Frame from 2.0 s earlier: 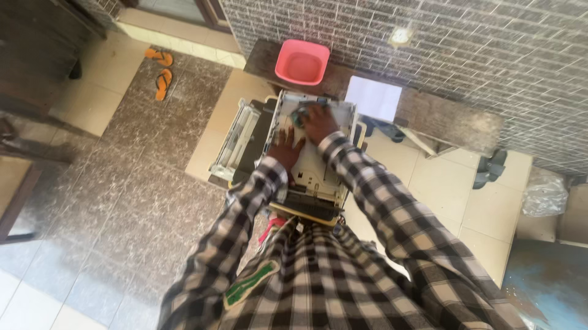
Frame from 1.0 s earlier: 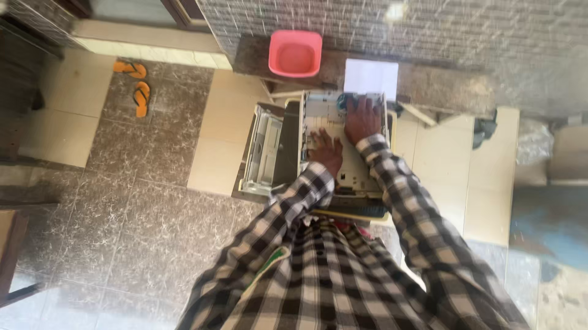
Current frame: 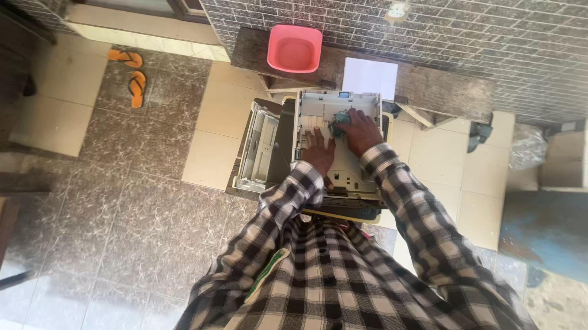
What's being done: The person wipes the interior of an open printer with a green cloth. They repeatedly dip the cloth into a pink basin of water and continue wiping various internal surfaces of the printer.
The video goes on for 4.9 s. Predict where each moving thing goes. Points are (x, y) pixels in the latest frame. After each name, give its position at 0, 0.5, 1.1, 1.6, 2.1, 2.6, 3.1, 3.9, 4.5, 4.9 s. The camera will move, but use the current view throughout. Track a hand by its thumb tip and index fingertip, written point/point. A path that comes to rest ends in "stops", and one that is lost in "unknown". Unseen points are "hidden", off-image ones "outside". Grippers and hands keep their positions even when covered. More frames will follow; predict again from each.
green cloth: (340, 123) (342, 119) (358, 124) (347, 125) (332, 124) (330, 119) (328, 122) (324, 118) (324, 116) (329, 117)
grey printer paper tray: (338, 147) (342, 151) (339, 150) (330, 130) (330, 140) (334, 140) stops
left hand: (324, 186)/(330, 133) (321, 189)/(332, 138) (326, 190)/(332, 138) (340, 117)/(338, 107) (333, 86)/(333, 83) (332, 90)/(334, 85) stops
right hand: (348, 129)/(335, 125) (345, 126)/(342, 115) (366, 120)/(365, 118) (345, 116)/(353, 116) (340, 97)/(344, 99) (341, 89)/(344, 90) (337, 94)/(338, 92) stops

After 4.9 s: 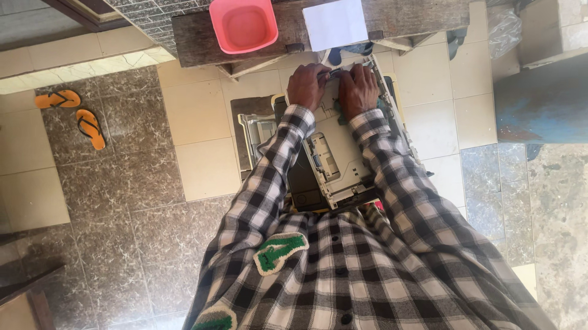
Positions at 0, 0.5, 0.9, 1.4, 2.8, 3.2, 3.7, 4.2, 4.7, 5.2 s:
green cloth: (340, 112) (341, 111) (346, 114) (348, 108) (370, 135) (441, 121) (456, 117) (401, 110) (377, 133) (363, 120)
grey printer paper tray: (353, 131) (352, 131) (355, 131) (344, 131) (358, 127) (359, 126) (361, 120) (358, 117) (353, 119) (360, 121)
left hand: (327, 75)/(327, 70) (328, 75)/(327, 71) (328, 75)/(328, 70) (325, 97)/(323, 78) (366, 165)/(354, 144) (379, 168)/(354, 144) (378, 168)/(357, 139) (366, 167)/(352, 126) (355, 161)/(339, 123) (366, 160)/(344, 129)
right hand: (342, 78)/(340, 76) (339, 78)/(339, 74) (339, 89)/(335, 85) (362, 116)/(354, 98) (389, 156)/(374, 135) (459, 113)/(454, 119) (469, 106)/(470, 102) (413, 124)/(411, 92) (378, 155)/(370, 143) (368, 121)/(365, 107)

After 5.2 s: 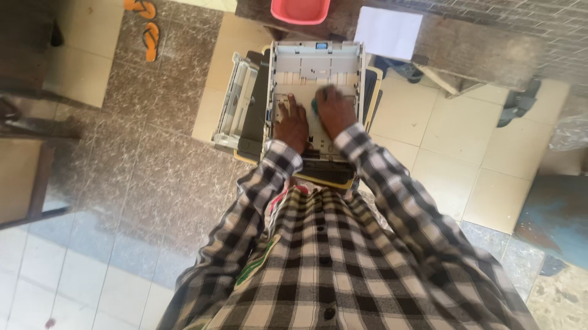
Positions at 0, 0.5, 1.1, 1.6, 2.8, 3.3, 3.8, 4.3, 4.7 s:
green cloth: (318, 105) (305, 101) (282, 104) (273, 106) (288, 138) (291, 81) (309, 89) (319, 121) (324, 115)
grey printer paper tray: (316, 105) (305, 105) (298, 103) (303, 101) (324, 98) (323, 99) (318, 95) (314, 95) (320, 106)
left hand: (308, 143)/(298, 105) (301, 143)/(290, 116) (322, 163)/(302, 138) (319, 147)/(307, 131) (326, 157)/(316, 130) (321, 150)/(317, 128) (327, 151)/(319, 134) (336, 173)/(314, 135) (332, 177)/(320, 138)
right hand: (323, 107)/(323, 92) (310, 103)/(306, 90) (282, 106)/(279, 96) (279, 114)/(275, 98) (296, 149)/(284, 136) (297, 84)/(294, 69) (320, 96)/(309, 86) (330, 131)/(320, 119) (332, 119)/(326, 101)

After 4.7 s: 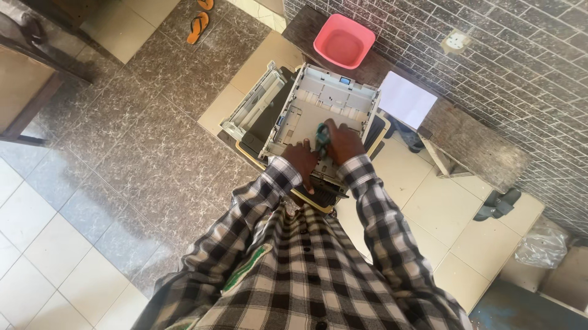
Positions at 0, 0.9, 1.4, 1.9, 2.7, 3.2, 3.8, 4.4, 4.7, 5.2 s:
green cloth: (322, 138) (303, 118) (310, 106) (319, 105) (340, 105) (330, 138) (332, 133) (314, 140) (317, 139) (328, 120)
grey printer paper tray: (322, 128) (305, 133) (305, 129) (316, 120) (317, 124) (317, 133) (317, 130) (318, 122) (321, 123) (328, 111)
left hand: (309, 195)/(311, 157) (294, 179)/(302, 165) (286, 181)/(297, 162) (303, 183)/(312, 150) (302, 177)/(312, 147) (296, 186)/(311, 162) (291, 178)/(300, 170) (321, 182)/(305, 156) (317, 162)/(304, 151) (316, 154)/(313, 136)
right hand: (328, 144)/(328, 126) (309, 124)/(314, 108) (311, 113)/(321, 100) (320, 122)/(315, 108) (343, 110)/(344, 95) (326, 145)/(326, 133) (335, 143)/(342, 131) (322, 139)/(323, 131) (325, 145)/(324, 126) (336, 127)/(340, 111)

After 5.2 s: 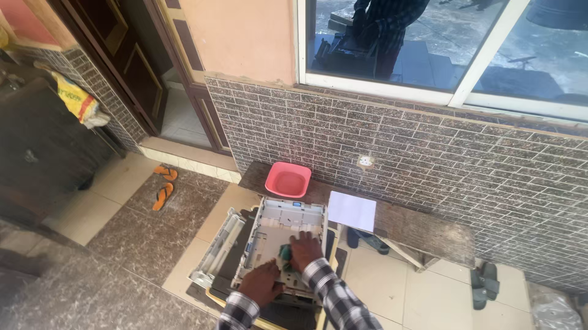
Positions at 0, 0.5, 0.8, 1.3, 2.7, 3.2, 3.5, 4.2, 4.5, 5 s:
green cloth: (286, 255) (282, 265) (281, 285) (282, 287) (288, 289) (278, 278) (281, 284) (283, 286) (279, 288) (262, 313)
grey printer paper tray: (283, 248) (284, 249) (283, 260) (276, 254) (287, 261) (280, 255) (282, 256) (274, 262) (282, 262) (289, 269)
left hand: (282, 292)/(276, 274) (277, 303)/(273, 287) (269, 324)/(269, 292) (273, 321)/(264, 284) (265, 290)/(272, 276) (262, 296)/(272, 269) (265, 302)/(269, 288) (270, 308)/(267, 304) (249, 289)/(256, 282) (260, 304)/(261, 267)
right hand: (295, 259)/(294, 244) (285, 277)/(282, 263) (288, 284)/(285, 271) (287, 294)/(285, 276) (299, 296)/(293, 276) (283, 281)/(278, 265) (291, 291)/(283, 277) (288, 290)/(286, 277) (286, 291)/(282, 270) (265, 324)/(255, 310)

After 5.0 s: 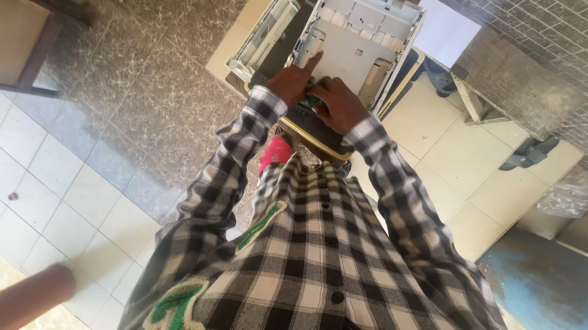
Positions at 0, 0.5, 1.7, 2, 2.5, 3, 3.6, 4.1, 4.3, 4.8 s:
green cloth: (314, 97) (320, 101) (349, 91) (394, 83) (348, 94) (344, 83) (331, 75) (319, 42) (317, 63) (354, 62)
grey printer paper tray: (354, 57) (346, 48) (346, 37) (356, 47) (360, 47) (351, 41) (343, 35) (342, 29) (343, 40) (349, 49)
left hand: (309, 90)/(319, 48) (303, 80)/(325, 54) (313, 85)/(320, 67) (317, 85)/(322, 73) (325, 88)/(332, 73) (317, 90)/(317, 86) (310, 96)/(302, 96) (316, 103)/(299, 97) (312, 122)/(306, 98) (323, 118)/(319, 91)
right hand: (315, 109)/(307, 92) (325, 107)/(319, 96) (349, 109)/(342, 92) (405, 77)/(419, 61) (344, 107)/(347, 91) (350, 84)/(345, 77) (341, 87)/(332, 73) (325, 61)/(317, 44) (329, 71)/(315, 57) (362, 68)/(362, 55)

